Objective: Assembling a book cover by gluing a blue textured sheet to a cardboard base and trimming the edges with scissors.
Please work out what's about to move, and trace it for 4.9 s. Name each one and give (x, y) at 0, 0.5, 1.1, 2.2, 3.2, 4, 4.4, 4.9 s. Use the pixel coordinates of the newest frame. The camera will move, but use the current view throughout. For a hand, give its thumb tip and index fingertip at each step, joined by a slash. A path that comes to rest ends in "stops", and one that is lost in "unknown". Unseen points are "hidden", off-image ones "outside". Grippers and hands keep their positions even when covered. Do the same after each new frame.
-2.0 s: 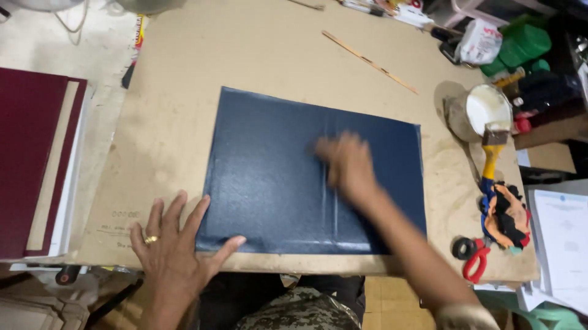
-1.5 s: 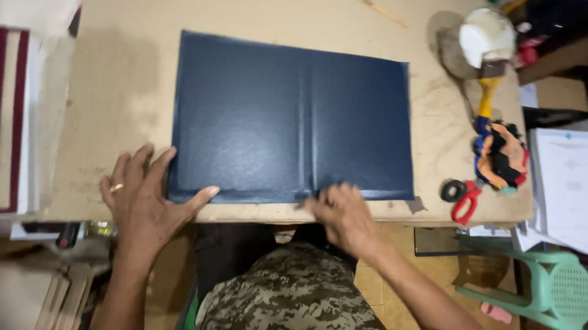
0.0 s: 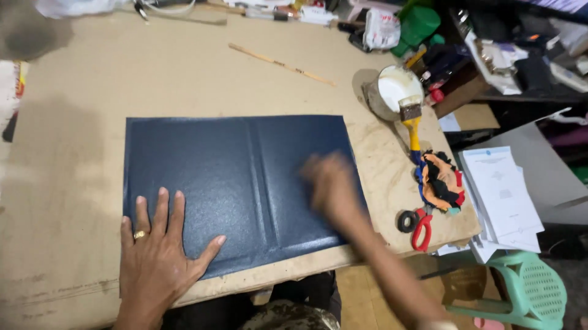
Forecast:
blue book cover with cardboard backing: (248, 188) (246, 188) (249, 193) (250, 189) (233, 260) (234, 245) (245, 240) (237, 246)
flat brown wooden smoothing tool: (309, 171) (280, 201) (244, 158) (464, 206) (466, 207) (395, 200) stops
left hand: (221, 245)/(177, 195) (221, 243)/(177, 194) (220, 262)/(181, 198) (263, 128)/(249, 122) (221, 259)/(212, 223) outside/(202, 300) outside/(202, 300) outside/(206, 305)
right hand: (324, 181)/(307, 178) (304, 199)/(280, 195) (253, 170)/(239, 161) (462, 201)/(464, 199) (460, 217)/(473, 206) (400, 201)/(415, 188) (376, 277)/(367, 288) (356, 285)/(352, 291)

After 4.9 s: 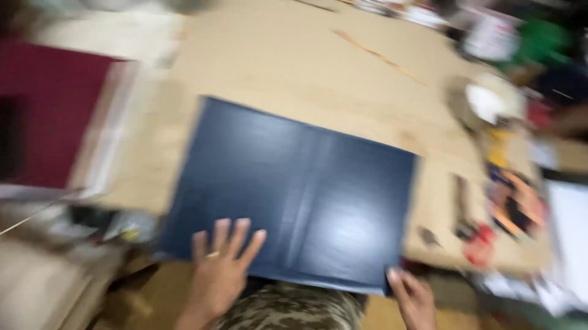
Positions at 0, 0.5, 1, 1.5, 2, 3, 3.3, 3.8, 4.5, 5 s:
blue book cover with cardboard backing: (296, 200) (300, 190) (303, 191) (300, 189) (309, 164) (306, 154) (308, 159) (306, 160) (309, 154) (309, 154)
flat brown wooden smoothing tool: (460, 202) (462, 202) (321, 173) (294, 126) (302, 165) (255, 168) (252, 165) (261, 200) (262, 165) (354, 77)
left hand: (239, 264)/(261, 236) (255, 254)/(286, 223) (274, 263)/(286, 229) (276, 259)/(280, 234) (271, 233)/(275, 216) (241, 232)/(233, 213) (242, 234)/(232, 214) (228, 233)/(215, 210) (225, 234)/(215, 213) (226, 209)/(215, 198)
right hand: (395, 273)/(389, 279) (459, 192)/(473, 181) (328, 172)/(318, 175) (304, 131)/(289, 123) (311, 165)/(293, 157) (263, 166)/(242, 166) (265, 165)/(244, 163) (266, 204)/(252, 203) (271, 162)/(258, 156) (359, 73)/(362, 53)

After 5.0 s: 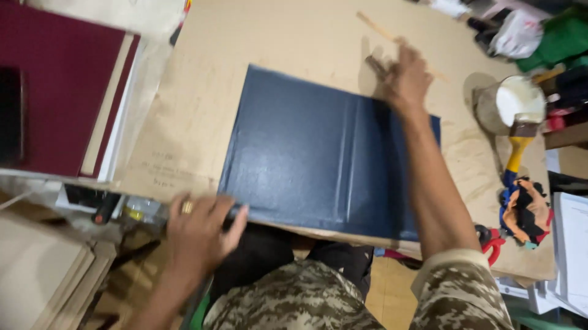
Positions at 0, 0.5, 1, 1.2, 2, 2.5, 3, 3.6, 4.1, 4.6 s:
blue book cover with cardboard backing: (335, 156) (333, 162) (321, 182) (316, 200) (321, 190) (380, 261) (306, 205) (304, 200) (288, 196) (291, 197)
flat brown wooden smoothing tool: (380, 71) (388, 82) stops
red and black scissors: (491, 242) (491, 242) (491, 242) (491, 242) (491, 242) (491, 242) (491, 242) (500, 264) (435, 313) outside
left hand: (246, 209)/(234, 198) (342, 115)/(333, 103) (343, 125)/(330, 116) (321, 183)/(323, 156) (249, 256)/(297, 246) (168, 239)/(166, 204) (227, 132)/(223, 91) (373, 313)/(370, 299) (360, 278)/(347, 272) (386, 284)/(375, 263)
right hand: (389, 68)/(395, 46) (455, 215)/(447, 217) (421, 262)/(421, 255) (469, 270)/(463, 277) (404, 290)/(410, 268) outside/(569, 323) (449, 187)/(451, 173) (496, 271)/(507, 271) (420, 327)/(419, 325) outside

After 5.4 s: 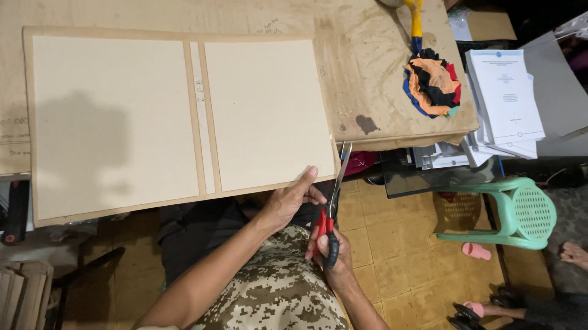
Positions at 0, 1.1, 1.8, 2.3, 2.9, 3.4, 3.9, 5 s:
blue book cover with cardboard backing: (188, 119) (204, 119) (208, 122) (207, 123) (206, 123) (204, 128) (171, 94) (201, 92)
red and black scissors: (328, 218) (369, 222) (347, 233) (344, 234) (342, 235) (341, 233) (355, 230) (324, 233)
left hand: (314, 171)/(315, 168) (279, 214)/(266, 241) (205, 245)/(201, 275) (203, 245)/(200, 276) (206, 248)/(202, 276) (209, 253)/(204, 281) (121, 233)/(152, 207) (296, 191)/(300, 186)
right hand: (319, 239)/(312, 237) (368, 242)/(351, 244) (349, 257)/(336, 258) (344, 255)/(332, 255) (340, 254)/(330, 255) (337, 253)/(327, 254) (353, 253)/(340, 253) (323, 254)/(315, 259)

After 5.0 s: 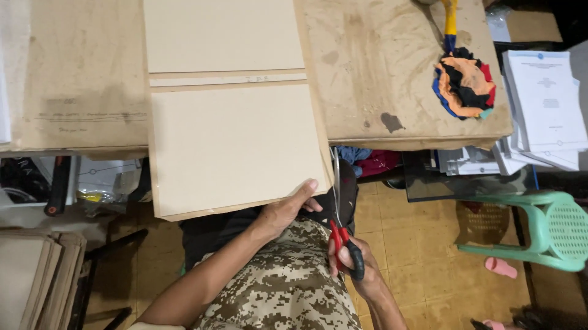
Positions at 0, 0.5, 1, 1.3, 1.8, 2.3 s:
blue book cover with cardboard backing: (230, 82) (230, 84) (233, 94) (236, 99) (236, 102) (243, 114)
left hand: (315, 184)/(318, 181) (315, 186)/(319, 216) (277, 198)/(280, 220) (277, 210)/(275, 202) (275, 210)/(271, 250) (273, 229)/(279, 239)
right hand: (338, 249)/(328, 254) (338, 255)/(336, 264) (334, 252)/(328, 258) (332, 250)/(327, 258) (329, 255)/(330, 264) (329, 238)/(329, 255)

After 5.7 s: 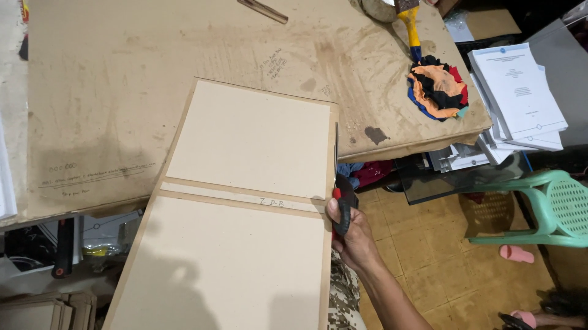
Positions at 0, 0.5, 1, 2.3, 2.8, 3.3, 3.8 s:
blue book cover with cardboard backing: hidden hidden (196, 188) (193, 173) (193, 174) (192, 174) (184, 170)
red and black scissors: (338, 190) (342, 175) (333, 192) (340, 237) (337, 236) (340, 237) (362, 242)
right hand: (330, 202)/(330, 222) (336, 181)/(331, 201) (333, 208)/(325, 222) (337, 257)/(326, 260) (332, 257)/(325, 262) (335, 253)/(325, 259) (361, 261)/(351, 265)

